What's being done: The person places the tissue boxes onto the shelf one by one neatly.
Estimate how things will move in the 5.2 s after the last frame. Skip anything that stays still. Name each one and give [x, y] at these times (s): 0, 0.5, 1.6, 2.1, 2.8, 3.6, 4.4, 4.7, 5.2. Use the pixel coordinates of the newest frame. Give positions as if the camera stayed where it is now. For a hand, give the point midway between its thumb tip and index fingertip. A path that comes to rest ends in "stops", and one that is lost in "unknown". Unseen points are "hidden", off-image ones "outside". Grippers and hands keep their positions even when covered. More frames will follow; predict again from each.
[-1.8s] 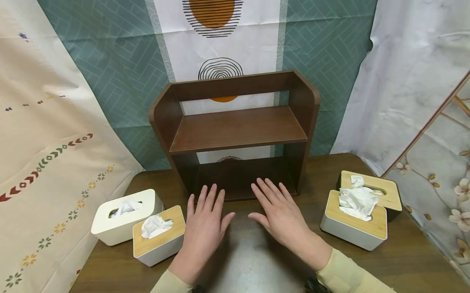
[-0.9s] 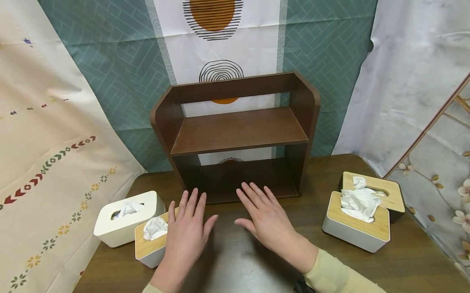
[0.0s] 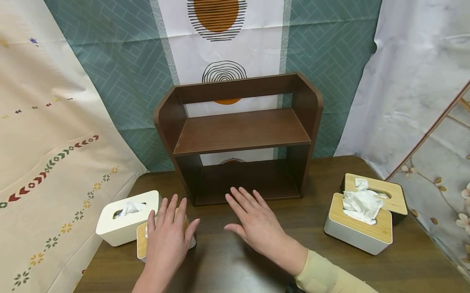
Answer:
small white tissue box with bamboo lid: [165, 236] [165, 236] [165, 236] [165, 236] [165, 236] [168, 236] [180, 234] [186, 231] [198, 230]
left hand: [189, 211] [179, 215] [157, 225] [150, 231] [148, 234] [151, 235] [164, 230] [171, 228] [182, 225]
right hand: [224, 213] [216, 217] [197, 229] [186, 239] [181, 247] [183, 249] [195, 247] [201, 247] [211, 247]

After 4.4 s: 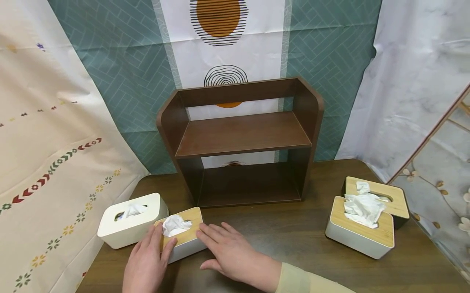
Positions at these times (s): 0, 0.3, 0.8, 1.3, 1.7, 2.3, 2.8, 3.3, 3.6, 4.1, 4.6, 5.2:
small white tissue box with bamboo lid: [181, 234] [187, 232] [199, 231] [210, 229] [218, 227] [225, 225] [225, 225] [224, 225] [224, 225] [225, 225] [225, 223] [225, 211]
left hand: [166, 232] [172, 230] [184, 228] [196, 225] [205, 223] [212, 222] [207, 229] [206, 231] [205, 231] [206, 231] [207, 230] [205, 220]
right hand: [196, 250] [201, 249] [212, 250] [224, 248] [232, 247] [238, 242] [237, 235] [237, 232] [237, 230] [237, 230] [239, 227] [242, 218]

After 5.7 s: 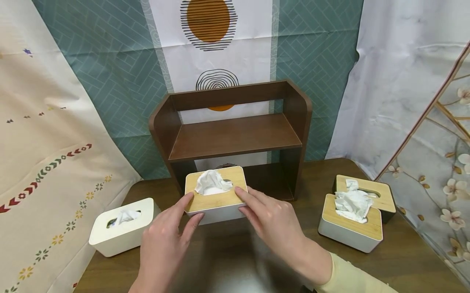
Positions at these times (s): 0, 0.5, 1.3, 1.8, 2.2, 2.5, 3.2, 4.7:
small white tissue box with bamboo lid: [217, 195] [211, 173] [203, 142] [200, 135] stops
left hand: [195, 206] [188, 182] [179, 144] [177, 134] [177, 134] [179, 137] [177, 142] [178, 142]
right hand: [236, 202] [231, 178] [220, 140] [215, 131] [213, 129] [213, 130] [213, 137] [213, 136]

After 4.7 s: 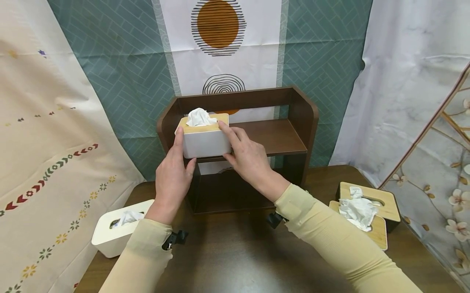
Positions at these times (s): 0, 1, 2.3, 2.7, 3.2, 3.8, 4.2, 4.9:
left hand: [185, 144] [197, 165] [275, 197] [292, 203] [310, 210] [327, 215] [334, 218] [340, 223]
right hand: [219, 140] [244, 158] [313, 201] [332, 207] [348, 216] [360, 224] [363, 229] [368, 234]

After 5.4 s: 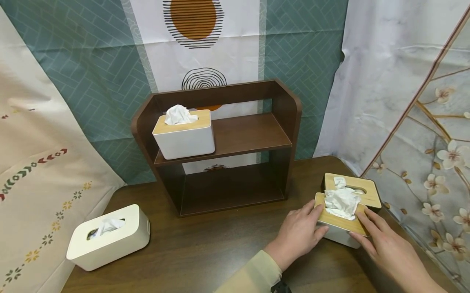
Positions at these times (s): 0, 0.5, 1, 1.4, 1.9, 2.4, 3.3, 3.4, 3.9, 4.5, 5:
larger pale grey tissue box with bamboo lid: [341, 219] [335, 220] [324, 220] [316, 220] [306, 221] [296, 220] [295, 219] [295, 219] [295, 220] [295, 216] [294, 211]
left hand: [324, 217] [317, 220] [306, 222] [298, 223] [288, 223] [279, 223] [276, 220] [275, 220] [276, 220] [275, 217] [273, 213]
right hand: [353, 223] [346, 225] [336, 224] [327, 224] [317, 224] [308, 222] [309, 222] [309, 222] [309, 222] [310, 219] [310, 214]

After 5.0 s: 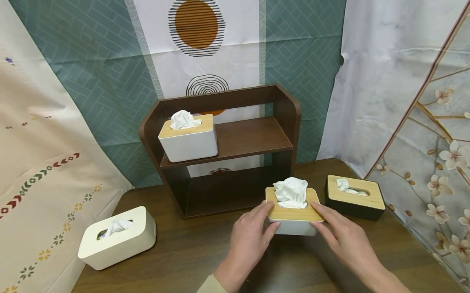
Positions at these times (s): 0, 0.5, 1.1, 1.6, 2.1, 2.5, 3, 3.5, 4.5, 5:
larger pale grey tissue box with bamboo lid: [293, 210] [290, 201] [283, 182] [272, 162] [263, 145] [259, 140] [257, 138] [256, 135] stops
left hand: [274, 213] [270, 207] [261, 189] [250, 169] [241, 149] [238, 140] [238, 137] [239, 136] [241, 142] [240, 141]
right hand: [311, 215] [309, 207] [305, 186] [295, 163] [284, 142] [278, 134] [275, 129] [274, 126] [276, 136] [275, 134]

